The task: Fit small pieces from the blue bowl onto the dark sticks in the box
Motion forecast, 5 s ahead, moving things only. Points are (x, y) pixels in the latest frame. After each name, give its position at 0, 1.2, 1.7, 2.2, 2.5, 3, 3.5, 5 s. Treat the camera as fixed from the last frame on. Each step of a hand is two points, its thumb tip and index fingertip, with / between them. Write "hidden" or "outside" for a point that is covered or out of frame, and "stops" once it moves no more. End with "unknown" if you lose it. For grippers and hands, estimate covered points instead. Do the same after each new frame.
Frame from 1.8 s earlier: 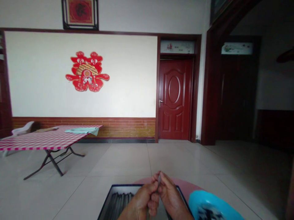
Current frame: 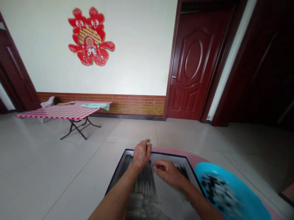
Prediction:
translucent pen barrel: (149, 144) (162, 154) (137, 174) hidden hidden hidden hidden hidden
left hand: (151, 144)/(150, 140) (162, 156)/(162, 161) (129, 179)/(130, 183) (127, 197)/(131, 200) (141, 166)/(143, 170) (144, 153)/(143, 154) (145, 154)/(144, 155) (153, 156)/(155, 155)
right hand: (160, 170)/(154, 166) (203, 170)/(199, 166) (151, 169)/(144, 171) (153, 170)/(151, 168) (149, 170)/(150, 166) (152, 169)/(150, 166) (154, 171)/(151, 168) (159, 151)/(157, 158)

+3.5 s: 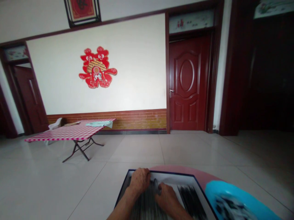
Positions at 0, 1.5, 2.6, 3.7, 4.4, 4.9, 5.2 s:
left hand: (149, 173)/(148, 175) (157, 176)/(159, 175) (156, 175)/(158, 177) (157, 177)/(158, 179) (157, 178)/(158, 180) (157, 178)/(158, 181) (155, 179)/(158, 183)
right hand: (160, 195)/(157, 191) (163, 170)/(162, 178) (163, 170)/(161, 175) (161, 172)/(161, 179) (164, 171)/(161, 180) (161, 175)/(161, 179) (161, 176)/(160, 178)

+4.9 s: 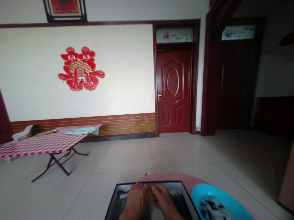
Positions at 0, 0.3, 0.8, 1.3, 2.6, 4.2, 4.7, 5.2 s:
translucent pen barrel: (124, 196) (124, 198) (123, 199) (119, 201) (124, 201) (120, 197) (122, 201) (143, 186)
left hand: (147, 190)/(148, 192) (145, 191)/(148, 194) (145, 192)/(148, 195) (142, 193)/(150, 186) (147, 193)/(154, 188) (147, 189)/(145, 195) (146, 178)/(148, 175) (133, 171)/(134, 172)
right hand: (151, 185)/(150, 189) (151, 186)/(150, 189) (151, 190)/(150, 191) (155, 186)/(152, 186) (167, 193)/(160, 185) unknown

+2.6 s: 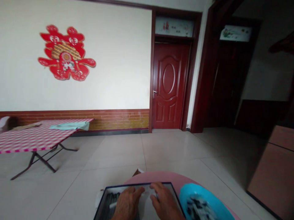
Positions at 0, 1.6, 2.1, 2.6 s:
translucent pen barrel: (113, 205) (109, 202) (111, 208) (133, 190)
left hand: (137, 196)/(144, 189) (137, 192)/(135, 198) (136, 183)/(139, 179) (123, 174)/(124, 175)

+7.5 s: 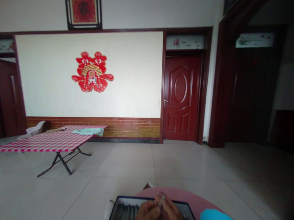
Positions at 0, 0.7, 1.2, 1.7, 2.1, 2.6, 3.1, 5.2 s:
translucent pen barrel: (161, 202) (160, 209) (162, 207) (165, 207) (162, 215) (149, 204) (150, 206) (124, 212)
small pen tip piece: (164, 197) (162, 203) (165, 200) (166, 200) (180, 196) hidden hidden hidden
left hand: (160, 207)/(161, 214) (159, 211)/(160, 217) (164, 208)/(165, 215) (166, 210)/(168, 219) (167, 214)/(167, 219) (153, 206)/(152, 203) (155, 205)/(155, 212) (148, 204)/(151, 203)
right hand: (165, 199)/(159, 194) (166, 202)/(161, 198) (167, 199)/(160, 199) (170, 199)/(167, 202) (182, 196)/(177, 194) outside outside (154, 195)/(153, 205)

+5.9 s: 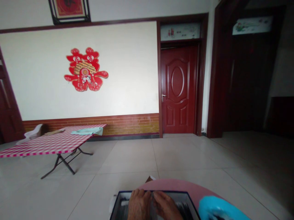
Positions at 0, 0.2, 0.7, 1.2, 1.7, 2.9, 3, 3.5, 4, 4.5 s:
left hand: (148, 197)/(150, 197) (147, 196)/(150, 197) (148, 197)/(150, 199) (148, 198)/(151, 199) (148, 199)/(151, 202) (149, 200)/(151, 202) (149, 200)/(151, 202) (148, 199)/(151, 202) (146, 198)/(152, 190) (151, 199)/(155, 197)
right hand: (155, 193)/(153, 195) (156, 190)/(152, 194) (154, 191)/(153, 201) (155, 190)/(152, 200) (154, 192)/(153, 203) (154, 192)/(153, 202) (153, 194)/(153, 202) (155, 197)/(155, 201) (160, 192)/(159, 193) (200, 200)/(196, 197)

